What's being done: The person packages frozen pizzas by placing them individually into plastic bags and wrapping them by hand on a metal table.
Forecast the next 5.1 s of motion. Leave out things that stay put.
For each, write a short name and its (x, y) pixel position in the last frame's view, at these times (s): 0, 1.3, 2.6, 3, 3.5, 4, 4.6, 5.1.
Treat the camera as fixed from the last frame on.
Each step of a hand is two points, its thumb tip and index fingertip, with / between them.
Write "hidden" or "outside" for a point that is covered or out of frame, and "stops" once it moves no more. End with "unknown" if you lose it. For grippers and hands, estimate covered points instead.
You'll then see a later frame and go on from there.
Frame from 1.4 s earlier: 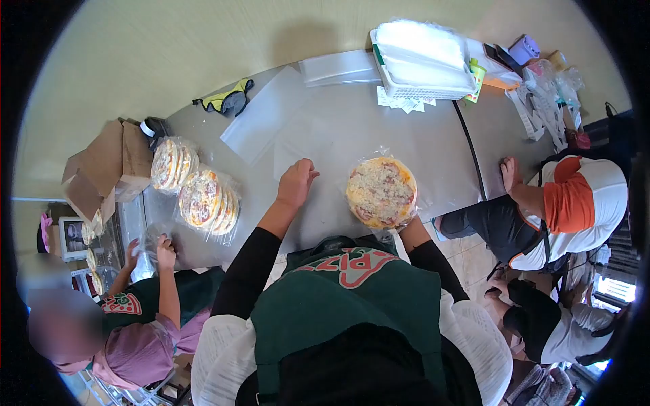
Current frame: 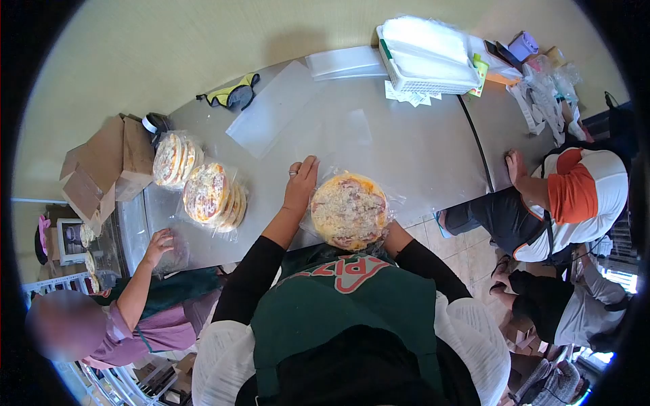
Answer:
film-wrapped frozen pizza: hidden hidden (369, 191) (365, 188) (362, 180) (357, 181) (356, 156) (358, 156)
clear plastic bag: (333, 140) (353, 150) (351, 164) (344, 165) (335, 166) (342, 158) (351, 106) (355, 104)
left hand: (311, 177)/(317, 159) (331, 191)/(340, 172) (342, 209)/(358, 194) (342, 208)/(358, 191) (341, 213)/(344, 196) (330, 205)/(326, 186) (330, 158)/(328, 140) (319, 132)/(329, 117)

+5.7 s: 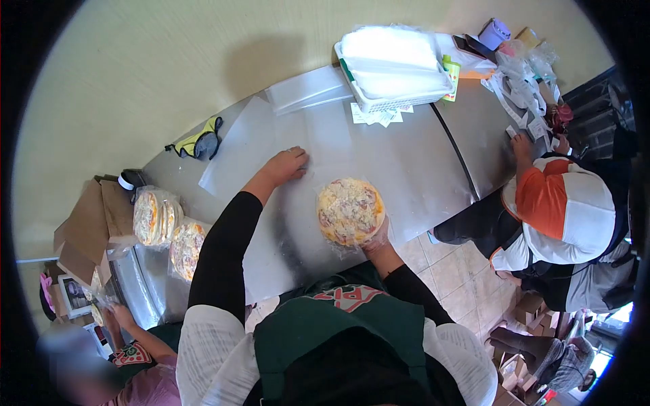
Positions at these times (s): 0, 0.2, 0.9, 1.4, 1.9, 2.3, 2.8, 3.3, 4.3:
film-wrapped frozen pizza: (350, 211) (354, 210) (357, 210) (356, 225) (355, 226) (358, 224) (345, 233) (328, 245) (335, 199)
clear plastic bag: (330, 142) (330, 142) (317, 149) (278, 197) (271, 202) (262, 208) (280, 193) (304, 193) (322, 197)
left hand: (301, 170)/(305, 159) (300, 167)/(301, 164) (302, 180)/(306, 172) (303, 217)/(306, 214) (294, 229)/(296, 225) (292, 225)/(291, 225) (279, 224)/(280, 200) (296, 227)/(294, 209) (319, 246)/(323, 225)
right hand: (373, 198)/(355, 186) (377, 195)/(359, 185) (383, 194)/(360, 186) (379, 212)/(356, 205) (378, 216)/(356, 208) (381, 216)/(359, 207) (368, 220)/(345, 214) (344, 226)/(323, 225) (354, 200)/(336, 187)

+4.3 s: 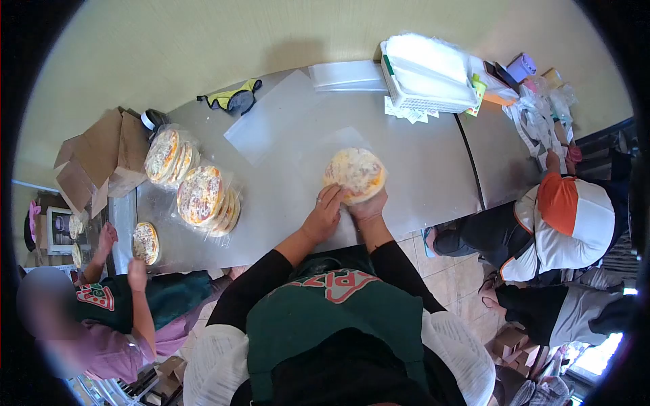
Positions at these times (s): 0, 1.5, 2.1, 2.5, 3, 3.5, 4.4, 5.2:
film-wrapped frozen pizza: (355, 176) (403, 157) (447, 135) (509, 153) stops
clear plastic bag: (347, 165) (359, 168) (392, 149) (501, 152) stops
clear plastic bag: hidden hidden hidden hidden (350, 72) (354, 65) (330, 146) (327, 198)
left hand: (335, 213)/(345, 190) (329, 193)/(315, 183) (363, 184)/(352, 169) (378, 141)/(373, 136) (353, 83)/(347, 76) (339, 68)/(338, 67) (307, 117)/(331, 117) (334, 160)/(358, 177)
right hand: (377, 175)/(363, 159) (392, 194)/(399, 200) (419, 150)/(419, 149) (476, 158)/(479, 151) (462, 236)/(461, 229) (507, 157)/(511, 150) (491, 142)/(495, 138) (475, 228)/(481, 221)

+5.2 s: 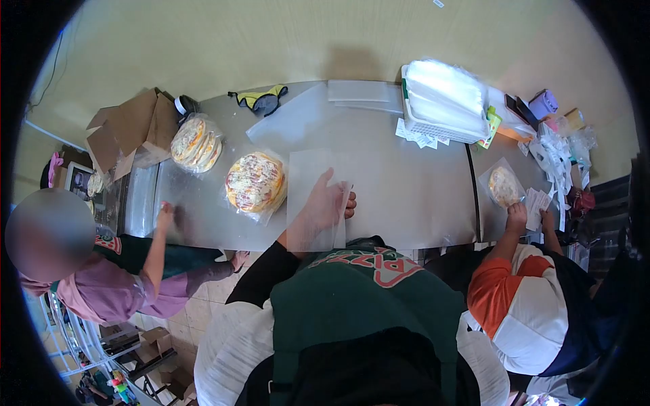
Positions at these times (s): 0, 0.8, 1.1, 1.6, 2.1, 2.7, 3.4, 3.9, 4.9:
film-wrapped frozen pizza: (252, 183) (252, 183) (252, 183) (252, 183) (252, 183) (251, 180) (262, 163) (379, 182) hidden
clear plastic bag: (318, 201) (334, 168) (344, 184) (342, 196) (221, 134) (241, 162) (253, 132) (358, 153) (353, 173)
left hand: (331, 169)/(349, 187) (322, 148)/(346, 155) (323, 166)/(343, 170) (339, 213)/(336, 195) (185, 159)/(184, 162) (210, 159)/(218, 162) (209, 144)/(220, 142) (330, 156)/(334, 157) (365, 195)/(361, 191)
right hand: (467, 259)/(474, 253) (375, 225)/(377, 202) (383, 203)/(377, 202) (343, 196)/(344, 191) (285, 163)/(288, 160) (264, 182)/(265, 183) (294, 148)/(273, 146) (401, 175)/(378, 162) unknown

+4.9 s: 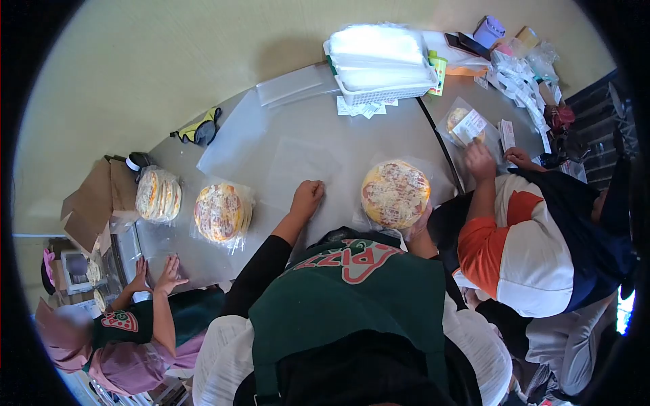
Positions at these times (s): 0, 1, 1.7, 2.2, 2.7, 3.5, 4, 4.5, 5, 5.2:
film-wrapped frozen pizza: hidden hidden hidden (340, 181) (324, 185) (445, 133) stops
clear plastic bag: (305, 171) (327, 146) (321, 163) (313, 168) (322, 176) (446, 132) stops
clear plastic bag: hidden hidden hidden hidden hidden hidden (292, 82) (289, 74) (246, 63) (240, 133)
left hand: (324, 188)/(320, 185) (312, 166)/(310, 151) (312, 179)/(306, 159) (320, 202)/(320, 180) (323, 216)/(323, 193) (296, 182)/(292, 172) (294, 97)/(291, 88) (284, 81)/(285, 81) (228, 85)/(227, 85) (234, 146)/(237, 137)

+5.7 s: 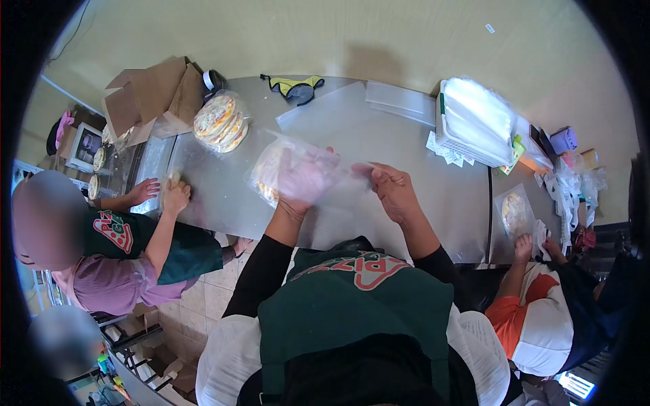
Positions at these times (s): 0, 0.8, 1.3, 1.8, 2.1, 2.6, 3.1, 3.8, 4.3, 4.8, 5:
film-wrapped frozen pizza: (278, 173) (278, 173) (278, 173) (284, 172) (283, 169) (338, 173) (430, 232) (439, 225) (430, 232) (398, 232) (394, 233)
clear plastic bag: (310, 171) (283, 120) (233, 110) (221, 117) (231, 122) (306, 119) (391, 172) (387, 174) (388, 177) (400, 175) (400, 172)
left hand: (286, 151)/(317, 144) (303, 132)/(292, 118) (227, 112)/(221, 109) (211, 103)/(212, 94) (234, 113)/(227, 110) (299, 107)/(299, 103) (389, 201)/(385, 199) (395, 205)/(390, 204) (384, 211)/(387, 207) (391, 197)/(396, 189) (385, 195)/(390, 186)
right hand: (375, 170)/(362, 168) (283, 80)/(287, 78) (321, 131)/(325, 129) (298, 175)/(305, 178) (292, 169)/(297, 165) (365, 176)/(352, 165) (459, 241)/(450, 223) (464, 226)/(453, 210) (458, 228)/(444, 214) (429, 212)/(411, 208) (424, 213)/(406, 209)

